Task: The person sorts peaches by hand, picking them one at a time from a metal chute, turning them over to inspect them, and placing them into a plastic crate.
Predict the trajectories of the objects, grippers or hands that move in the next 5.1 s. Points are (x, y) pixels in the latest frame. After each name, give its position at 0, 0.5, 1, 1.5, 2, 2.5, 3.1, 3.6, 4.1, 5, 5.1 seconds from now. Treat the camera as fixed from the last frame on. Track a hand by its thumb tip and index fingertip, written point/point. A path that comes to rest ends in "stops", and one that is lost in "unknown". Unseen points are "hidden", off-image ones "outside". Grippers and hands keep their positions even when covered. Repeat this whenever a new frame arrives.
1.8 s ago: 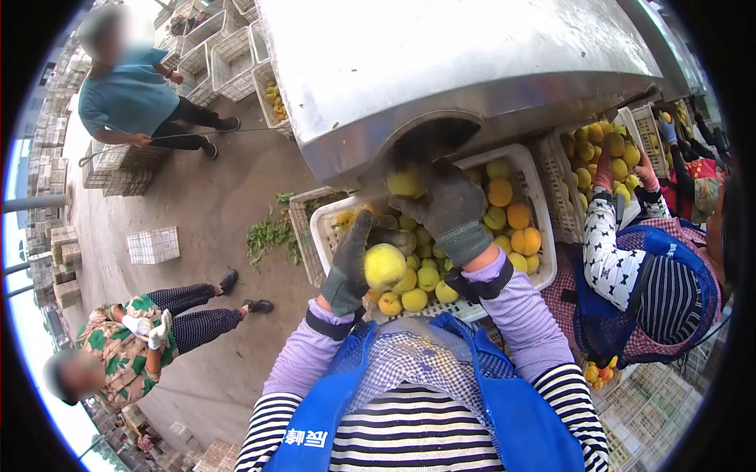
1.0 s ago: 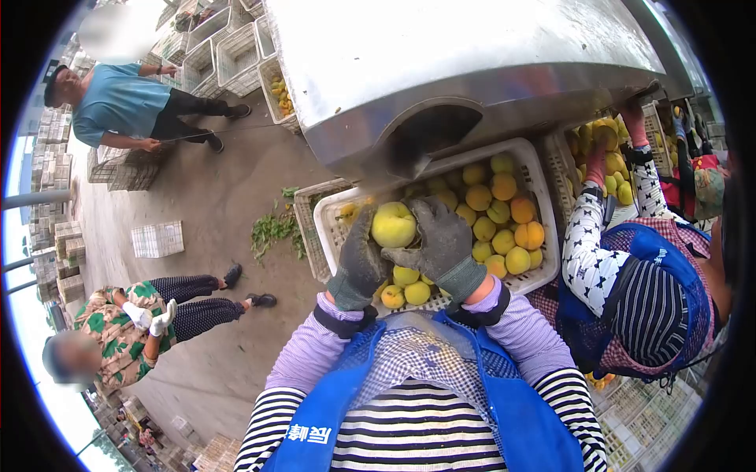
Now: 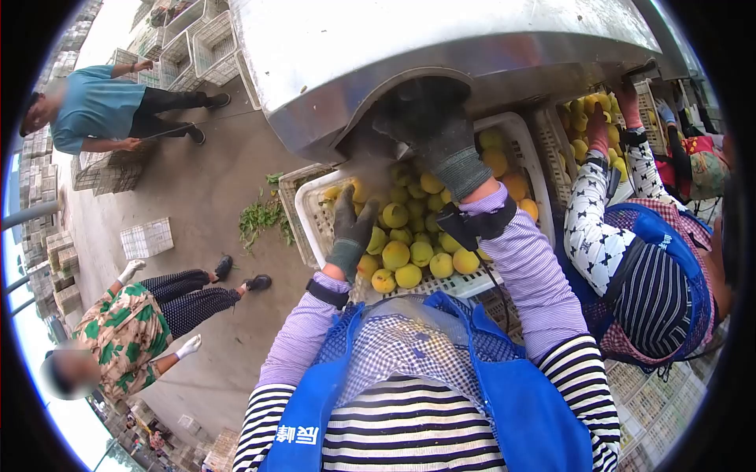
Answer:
white plastic crate of peaches: (423, 210) (423, 210) (423, 210) (423, 210) (423, 210) (423, 210) (423, 210) (423, 210) (423, 210) (473, 229) (471, 230)
yellow-orange peach: hidden hidden (411, 236) (405, 227) (407, 270) (371, 216) hidden hidden hidden hidden hidden
yellow-green peach: hidden hidden (384, 272) (375, 265) (385, 305) (368, 306) (379, 292) (433, 284) hidden hidden hidden
left hand: (373, 204)/(358, 187) (391, 238)/(385, 231) (390, 240)/(402, 218) (376, 222)/(398, 201) (388, 279)/(389, 245) (357, 288)/(356, 260) (360, 293)/(373, 272) (409, 296)/(422, 264) (413, 245)/(422, 229) (389, 280)/(384, 275) (387, 282)/(382, 277)
right hand: (377, 126)/(401, 97) (463, 273)/(464, 252) (410, 261)/(418, 202) (422, 245)/(428, 175) (397, 296)/(420, 232) (360, 239)/(386, 205) (384, 320)/(387, 256) (425, 311)/(448, 256) (447, 169)/(472, 135) (580, 210)/(598, 202) (577, 210)/(590, 203)

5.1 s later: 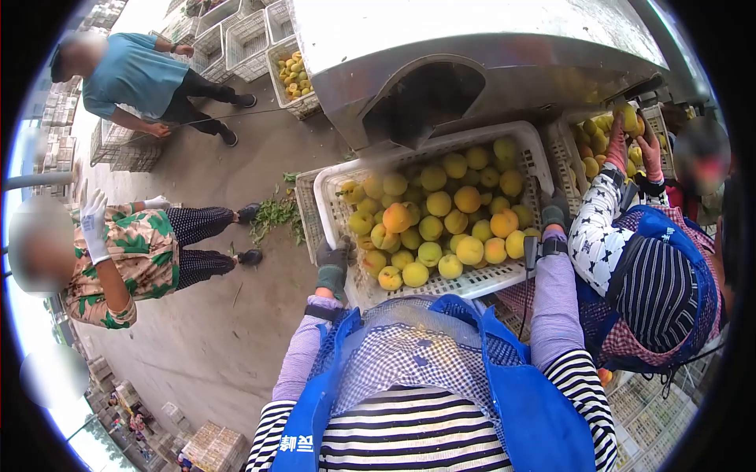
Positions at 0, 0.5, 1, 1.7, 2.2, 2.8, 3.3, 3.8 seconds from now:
orange peach: hidden hidden hidden (412, 246) (430, 200) (410, 142) hidden hidden
yellow peach: hidden hidden hidden (391, 283) (399, 249) (384, 252) (376, 212) (398, 178)
left hand: (347, 237)/(342, 234) (337, 251)/(334, 249) (464, 278)/(470, 255) (402, 265)/(406, 233) (408, 223)/(417, 194) (381, 229)/(387, 210) (382, 220)/(380, 197) (374, 161)/(393, 153)
right hand: (539, 191)/(553, 188) (532, 195)/(542, 191) (477, 242)/(492, 216) (433, 235)/(431, 231) (409, 238)/(450, 170) (391, 149)/(428, 126) (388, 156)/(420, 117) (396, 209)/(410, 152)

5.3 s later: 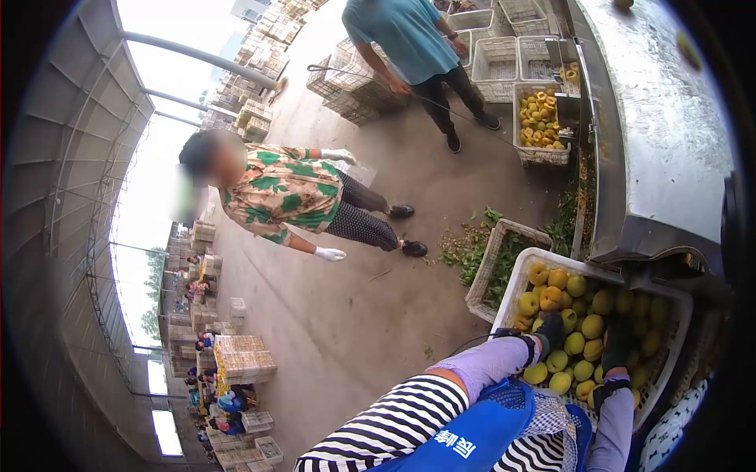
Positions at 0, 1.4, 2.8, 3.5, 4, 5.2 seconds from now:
blushed yellow peach: hidden (586, 354) (609, 312) (646, 276) hidden hidden
left hand: (553, 334)/(552, 325) (611, 330)/(620, 303) (602, 297)/(613, 292) (625, 271)/(625, 250) (592, 273)/(590, 266) (599, 293)/(604, 281)
right hand: (609, 333)/(614, 321) (605, 353)/(653, 316) (604, 321)/(627, 294) (627, 292)/(669, 261) (655, 235)/(669, 227) (638, 280)/(614, 305)

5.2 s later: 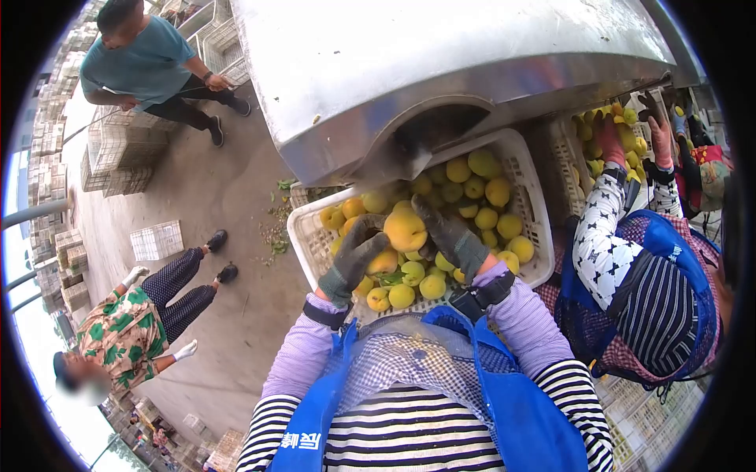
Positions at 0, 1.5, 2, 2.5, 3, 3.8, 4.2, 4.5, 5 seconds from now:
yellow peach with leaf: (380, 260) (387, 238) (403, 211) (409, 209) hidden hidden hidden hidden hidden
yellow peach: hidden hidden hidden hidden hidden (463, 215) (456, 224) (461, 223) (423, 141)
yellow-green peach: hidden hidden hidden hidden hidden hidden (441, 262) (442, 260) (414, 251)
left hand: (383, 237)/(387, 216) (393, 234)/(385, 203) (369, 207)/(394, 191) (379, 210)/(390, 185) (364, 204)/(397, 191) (419, 204)/(421, 197) (438, 231)/(438, 208) (441, 226)/(447, 199) (393, 211)/(407, 197)
right hand: (413, 201)/(410, 230) (390, 140)/(415, 106) (391, 242)/(411, 187) (398, 241)/(428, 179) (397, 132)/(415, 102) (462, 228)/(461, 202) (461, 252)/(464, 198) (455, 259)/(470, 191) (414, 156)/(438, 120)

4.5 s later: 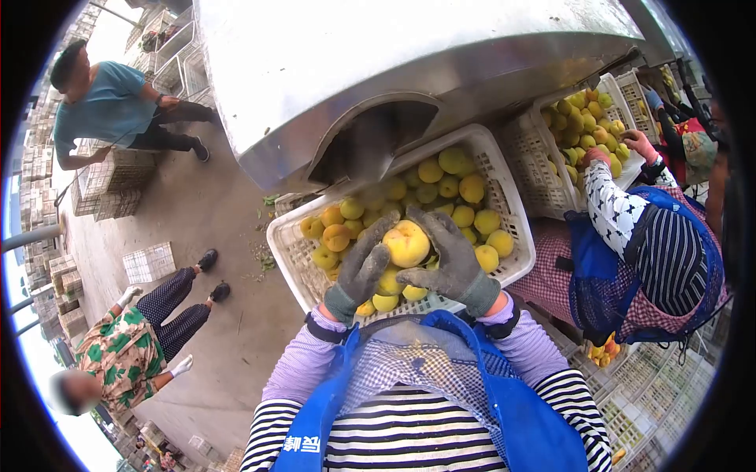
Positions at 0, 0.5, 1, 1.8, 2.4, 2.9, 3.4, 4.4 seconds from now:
yellow peach: (405, 243) (366, 161) hidden hidden hidden hidden hidden hidden
yellow-green peach: (389, 281) (365, 272) (406, 224) (408, 160) hidden hidden hidden hidden
yellow-green peach: hidden hidden hidden hidden hidden (433, 198) (450, 232) (361, 153)
left hand: (384, 247)/(391, 219) (339, 235)/(356, 218) (368, 205)/(398, 195) (373, 204)/(386, 194) (414, 222)/(417, 213) (423, 210)/(418, 194) (424, 227)/(436, 207) (372, 253)/(376, 236)
right hand: (402, 278)/(413, 210) (358, 177)/(380, 138) (407, 257)/(406, 194) (403, 191)/(421, 134) (440, 178)/(457, 151) (433, 206)/(434, 193) (462, 256)/(450, 196) (363, 178)/(382, 132)

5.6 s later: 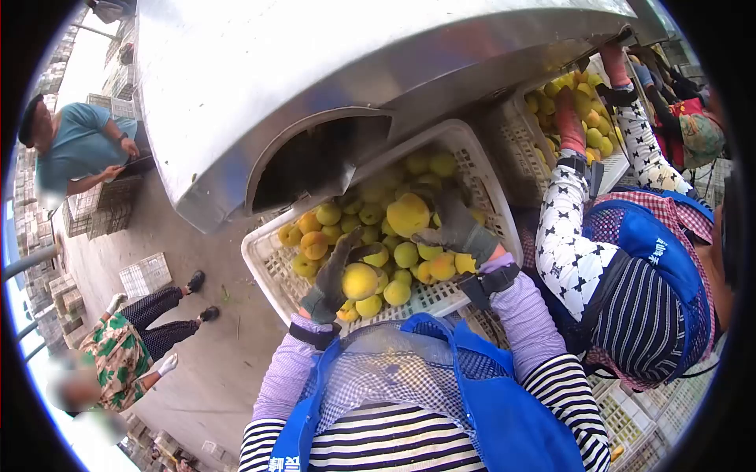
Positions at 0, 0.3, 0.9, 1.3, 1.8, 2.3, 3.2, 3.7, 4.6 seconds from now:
yellow peach: (408, 215) (371, 263) (348, 258) (306, 179) hidden hidden hidden hidden hidden
yellow peach: (359, 281) (351, 299) (337, 305) (314, 281) (291, 270) (320, 282) hidden hidden hidden
left hand: (352, 249)/(364, 233) (352, 273)/(355, 242) (328, 277)/(325, 241) (292, 256)/(301, 237) (306, 281)/(280, 250) (287, 286)/(311, 249) (278, 251)/(280, 231) (408, 295)/(413, 274) (327, 261)/(327, 213)
right hand: (415, 232)/(413, 191) (372, 297)/(371, 227) (346, 292)/(357, 222) (303, 205)/(321, 157) (275, 236)/(278, 176) (335, 316)/(329, 247) (286, 169)/(294, 126) (440, 259)/(439, 235) (342, 274)/(350, 198)

